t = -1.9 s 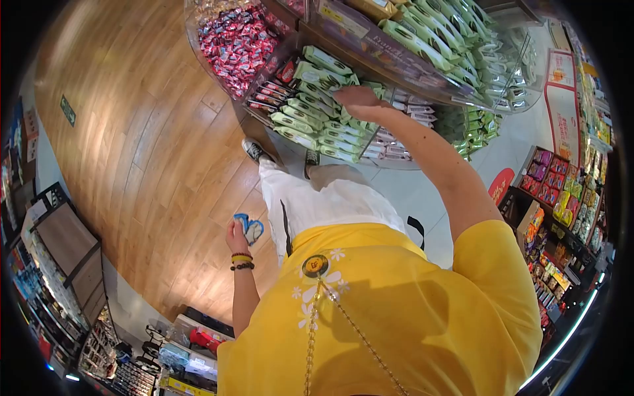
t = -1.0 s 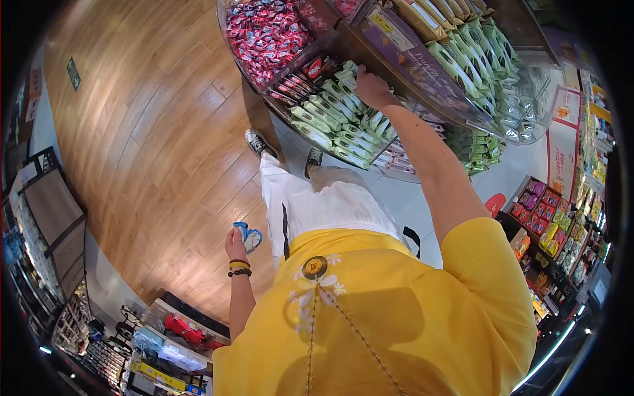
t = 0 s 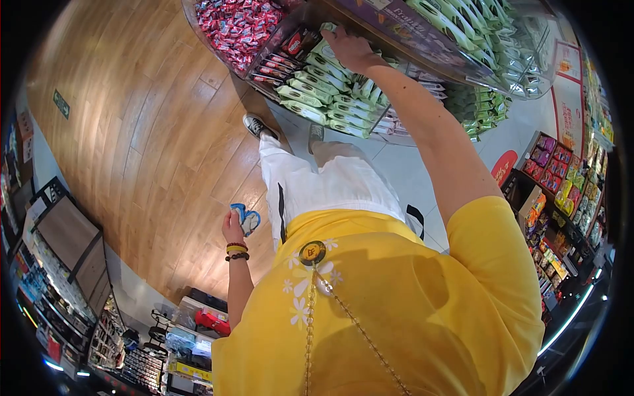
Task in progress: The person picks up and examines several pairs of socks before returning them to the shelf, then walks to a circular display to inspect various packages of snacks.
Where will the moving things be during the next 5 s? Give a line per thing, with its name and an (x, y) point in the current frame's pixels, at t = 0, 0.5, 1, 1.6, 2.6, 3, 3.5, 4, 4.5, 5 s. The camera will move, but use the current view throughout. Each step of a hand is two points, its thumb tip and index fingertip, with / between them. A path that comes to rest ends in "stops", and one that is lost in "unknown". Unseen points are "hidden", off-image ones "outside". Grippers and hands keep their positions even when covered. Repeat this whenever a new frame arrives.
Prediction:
small blue and white item: (247, 218) (252, 224) (250, 222) (244, 200) (305, 123) (274, 136) (260, 161) (415, 48) (399, 77) (324, 193)
left hand: (233, 210)/(234, 209) (239, 215)/(240, 214) (236, 215)/(238, 213) (234, 191)/(233, 187) (301, 107)/(278, 98) (266, 123)/(268, 117) (252, 144)/(253, 134) (415, 38)/outside (395, 67)/(406, 17) (323, 187)/(295, 162)
right hand: (342, 49)/(326, 31) (341, 49)/(326, 37) (291, 94)/(279, 90) (308, 120)/(296, 106) (352, 144)/(352, 138) outside outside (464, 42)/(481, 15) (536, 89)/(544, 78) (527, 82)/(528, 65)

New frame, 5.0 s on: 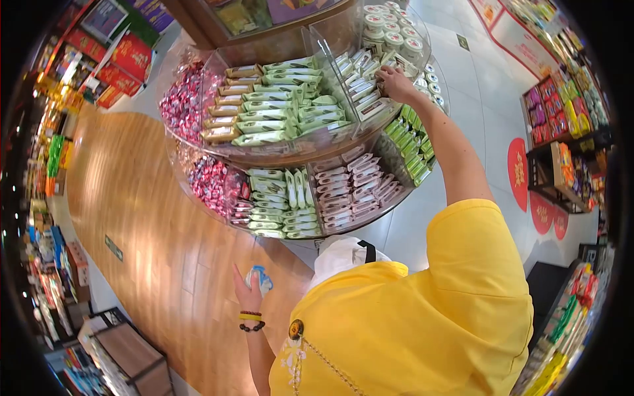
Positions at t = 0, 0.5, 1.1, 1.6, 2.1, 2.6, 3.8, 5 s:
small blue and white item: (261, 280) (328, 329) (369, 267) (384, 255) (387, 254) (398, 259) (392, 260) (402, 255)
cream wafer snack packet: (374, 107) (390, 87) (399, 65) (397, 64) (403, 65) stops
left hand: (255, 275)/(234, 265) (320, 325)/(300, 325) (362, 265)/(342, 267) (378, 250)/(360, 254) (378, 250)/(362, 254) (390, 256)/(375, 259) (383, 260)/(374, 259) (393, 254)/(383, 254)
right hand: (388, 87)/(377, 73) (382, 89)/(378, 74) (402, 67)/(404, 60) (395, 71)/(397, 64) (368, 44)/(360, 41) (363, 51)/(352, 47) (382, 19)/(377, 16) (362, 53)/(352, 49)

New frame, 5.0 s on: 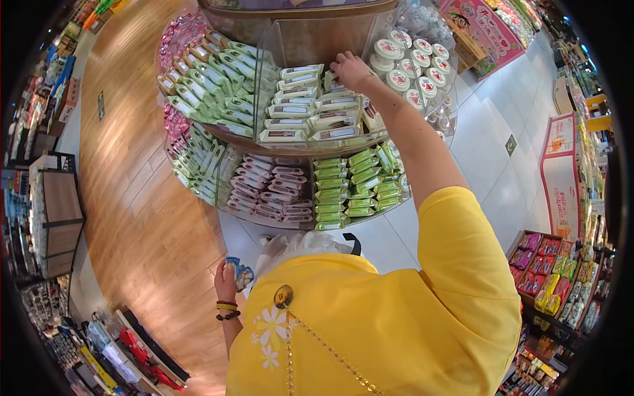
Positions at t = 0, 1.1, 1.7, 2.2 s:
small blue and white item: (239, 273) (241, 289) (240, 276) (242, 272)
left hand: (229, 266)/(226, 260) (230, 284)/(228, 277) (229, 269)/(227, 263) (233, 264)/(231, 258)
right hand: (341, 74)/(335, 65) (342, 70)/(340, 69) (344, 65)/(343, 59) (376, 105)/(383, 99)

